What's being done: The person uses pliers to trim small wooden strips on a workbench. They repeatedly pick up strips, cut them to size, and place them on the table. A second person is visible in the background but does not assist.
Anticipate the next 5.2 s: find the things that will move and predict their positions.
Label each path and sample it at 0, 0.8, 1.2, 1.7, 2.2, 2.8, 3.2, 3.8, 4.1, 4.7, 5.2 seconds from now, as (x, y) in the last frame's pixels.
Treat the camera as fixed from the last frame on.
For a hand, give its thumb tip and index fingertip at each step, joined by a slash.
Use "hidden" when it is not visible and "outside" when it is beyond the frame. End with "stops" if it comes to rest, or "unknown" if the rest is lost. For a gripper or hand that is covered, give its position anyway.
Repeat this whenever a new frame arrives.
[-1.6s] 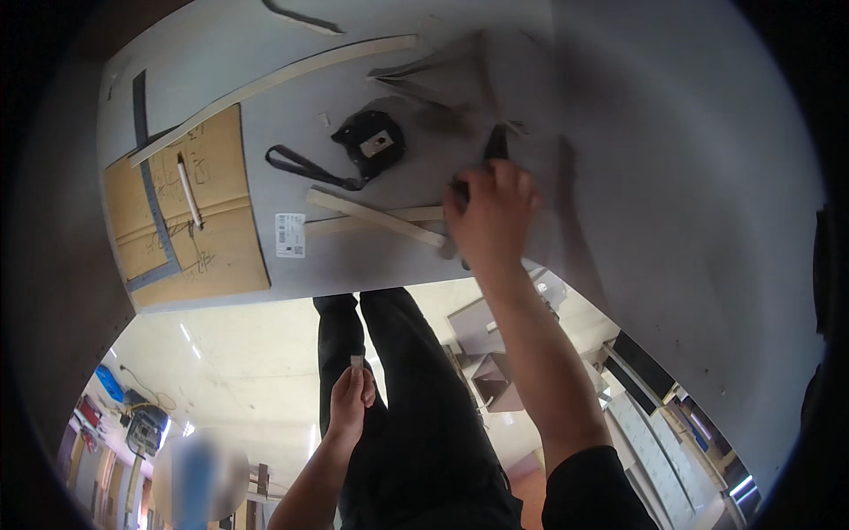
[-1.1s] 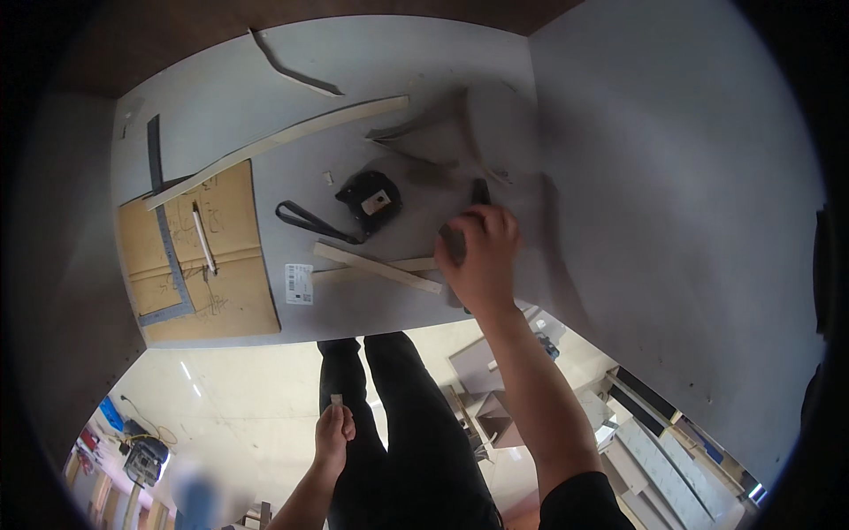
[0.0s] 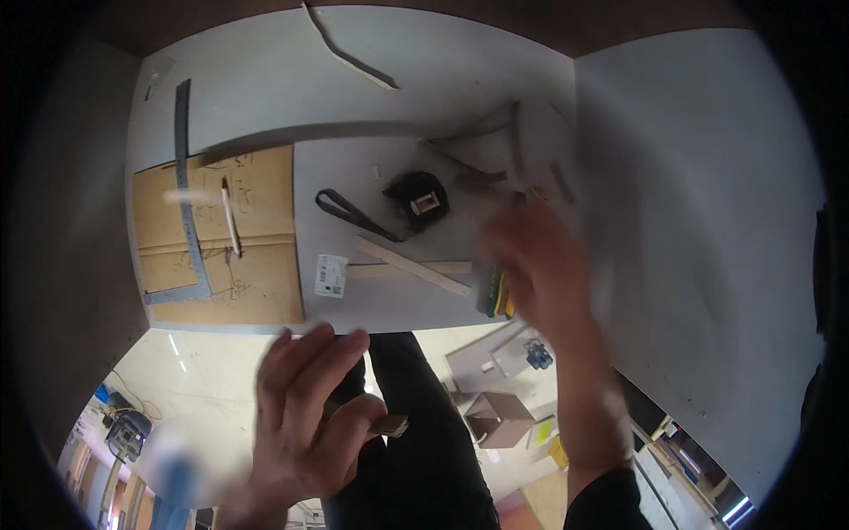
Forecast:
green and yellow pliers: (499, 286) (499, 286) (499, 286) (514, 253) (453, 410) (437, 411) (425, 414) (432, 403) (432, 399) (450, 416) (457, 424)
long pale wooden strip: (312, 203) (404, 437) (404, 452) (389, 395) (386, 400) (391, 411) (402, 413) (403, 407) (404, 405) (412, 433) (402, 480)
bundle of short wooden strips: (390, 425) (398, 406) (413, 445) (409, 414) (399, 423) (400, 433) (410, 433) (405, 431) (414, 432) (390, 398) (432, 436)
left hand: (384, 405)/(363, 410) (382, 407)/(401, 431) (405, 449)/(423, 451) (397, 418)/(400, 413) (392, 430)/(385, 424) (390, 437)/(392, 427) (400, 439)/(395, 433) (396, 434)/(392, 434) (405, 436)/(396, 433) (390, 410)/(401, 403) (432, 439)/(439, 469)
right hand: (501, 246)/(483, 243) (452, 385)/(453, 329) (428, 407)/(430, 341) (499, 276)/(533, 249) (470, 448)/(444, 414) (460, 455)/(429, 417) (465, 457)/(421, 425) (467, 445)/(431, 428) (463, 438)/(439, 423) (458, 434)/(457, 424) (450, 452)/(457, 423)

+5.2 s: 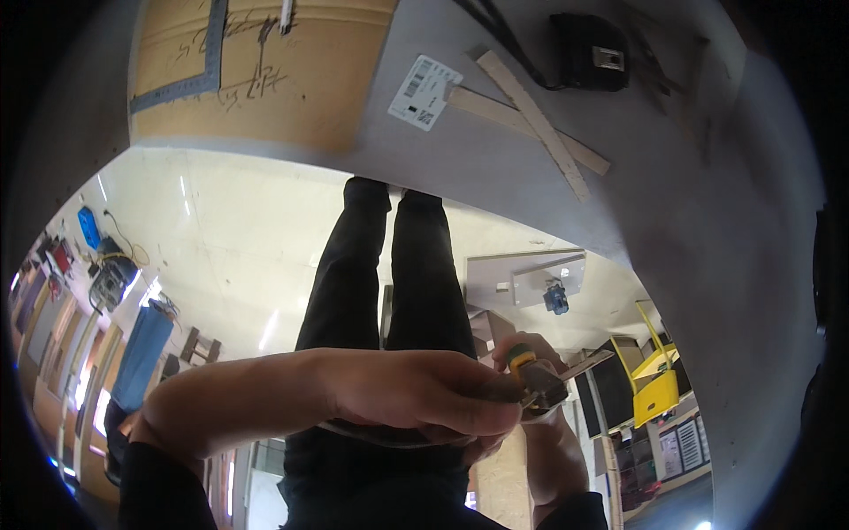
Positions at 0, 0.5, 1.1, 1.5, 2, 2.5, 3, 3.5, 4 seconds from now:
green and yellow pliers: (532, 375) (516, 358) (536, 373) (517, 360) (509, 360) (667, 344) (707, 199) (706, 203) (644, 222)
long pale wooden strip: (431, 437) (528, 404) (524, 327) (491, 334) (514, 314) (488, 178) outside outside (646, 17)
bundle of short wooden strips: (515, 395) (483, 399) (483, 374) (465, 356) (457, 329) (762, 327) (781, 195) (757, 168) (587, 244)
left hand: (520, 404)/(503, 444) (514, 445)/(503, 443) (507, 358)/(500, 346) (477, 361)/(469, 361) (486, 350)/(470, 338) (731, 323)/(722, 287) (769, 218)/(753, 183) (746, 193)/(727, 164) (630, 261)/(606, 270)
right hand: (486, 397)/(506, 361) (492, 405)/(487, 350) (512, 411)/(496, 347) (509, 423)/(471, 380) (513, 399)/(491, 377) (621, 331)/(634, 324) (661, 193)/(675, 188) (654, 219)/(678, 176) (611, 239)/(632, 238)

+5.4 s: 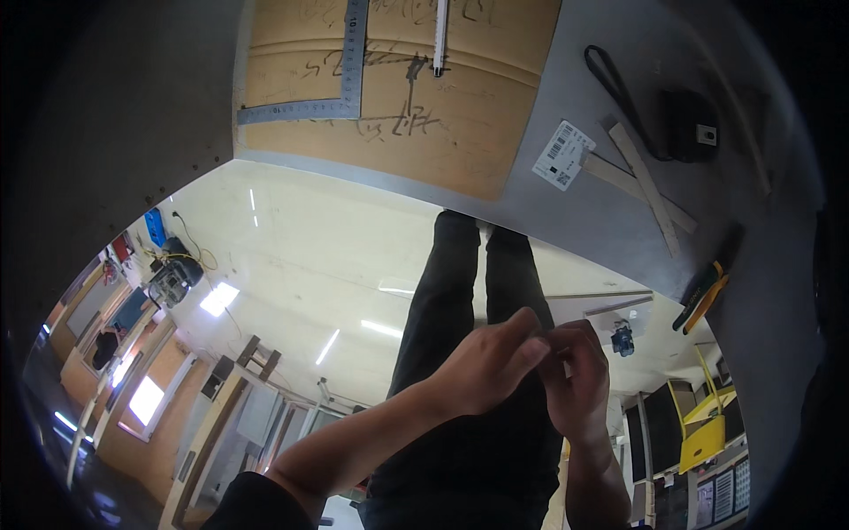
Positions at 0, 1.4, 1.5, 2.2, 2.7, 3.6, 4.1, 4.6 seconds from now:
bundle of short wooden strips: (544, 339) (350, 104) (353, 102) (347, 91) (346, 92) (346, 93) (345, 92) hidden
left hand: (547, 342)/(527, 345) (341, 106)/(337, 85) (341, 105)/(338, 84) (342, 91)/(336, 78) (338, 94)/(335, 79) (341, 94)/(333, 80) (342, 78)/(332, 80) unknown
right hand: (537, 350)/(544, 344) (562, 261)/(569, 257) (562, 258)/(570, 254) (570, 248)/(572, 252) (567, 250)/(571, 254) stops

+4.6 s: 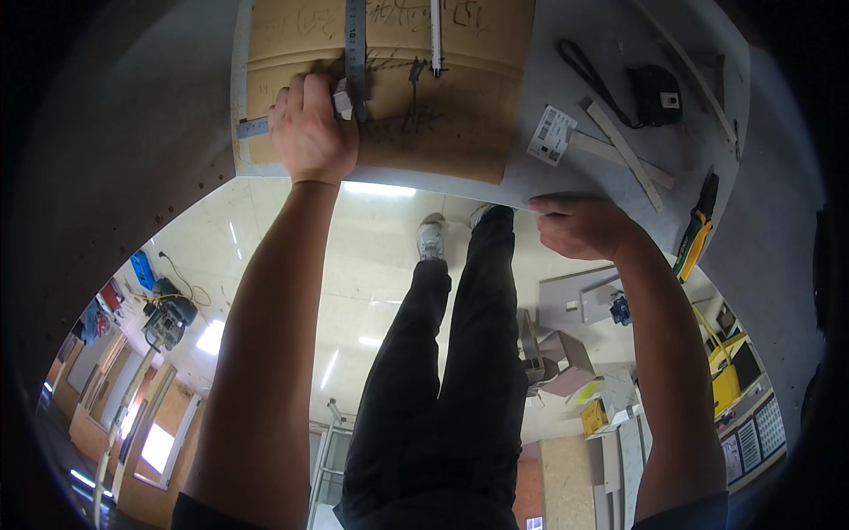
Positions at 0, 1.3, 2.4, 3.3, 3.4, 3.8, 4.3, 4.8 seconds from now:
bundle of short wooden strips: hidden (340, 101) (342, 101) (365, 93) (355, 93) (345, 69) (348, 151) (570, 180)
right hand: (557, 227)/(563, 224) (560, 225)/(566, 224) (561, 225)/(565, 222) (556, 224)/(530, 225) (559, 215)/(536, 207) (588, 197)/(587, 171) (565, 200)/(541, 189) (573, 213)/(570, 196)

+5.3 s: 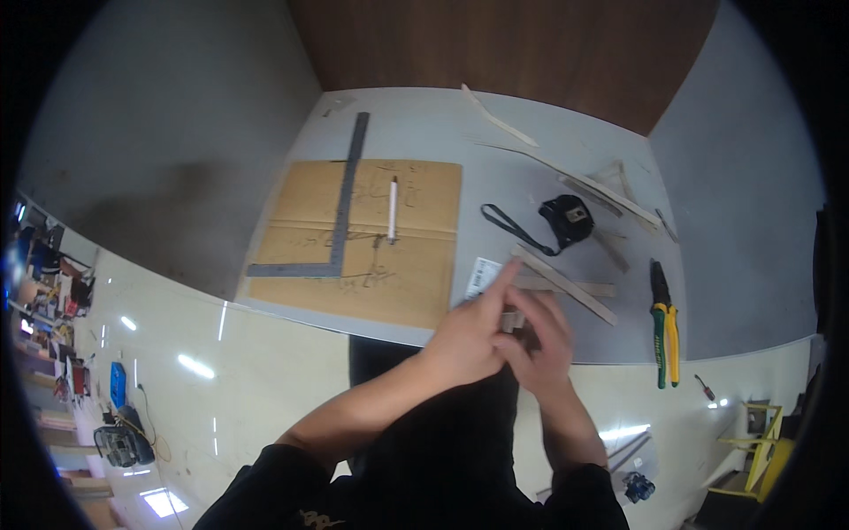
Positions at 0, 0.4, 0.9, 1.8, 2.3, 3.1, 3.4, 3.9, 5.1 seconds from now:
bundle of short wooden strips: (512, 321) (525, 311) (533, 297) (536, 302) (533, 303) (524, 321) (526, 319) (532, 318) (536, 317)
left hand: (508, 333)/(508, 258) (511, 329)/(513, 255) (516, 324)/(525, 265) (513, 324)/(531, 291) (509, 331)/(517, 300) (509, 339)/(503, 330) stops
right hand: (492, 334)/(510, 291) (504, 318)/(519, 291) (515, 308)/(536, 283) (528, 312)/(542, 290) (522, 314)/(537, 289) (504, 339)/(524, 309) (505, 338)/(524, 303) (511, 340)/(534, 292) (516, 334)/(533, 299)

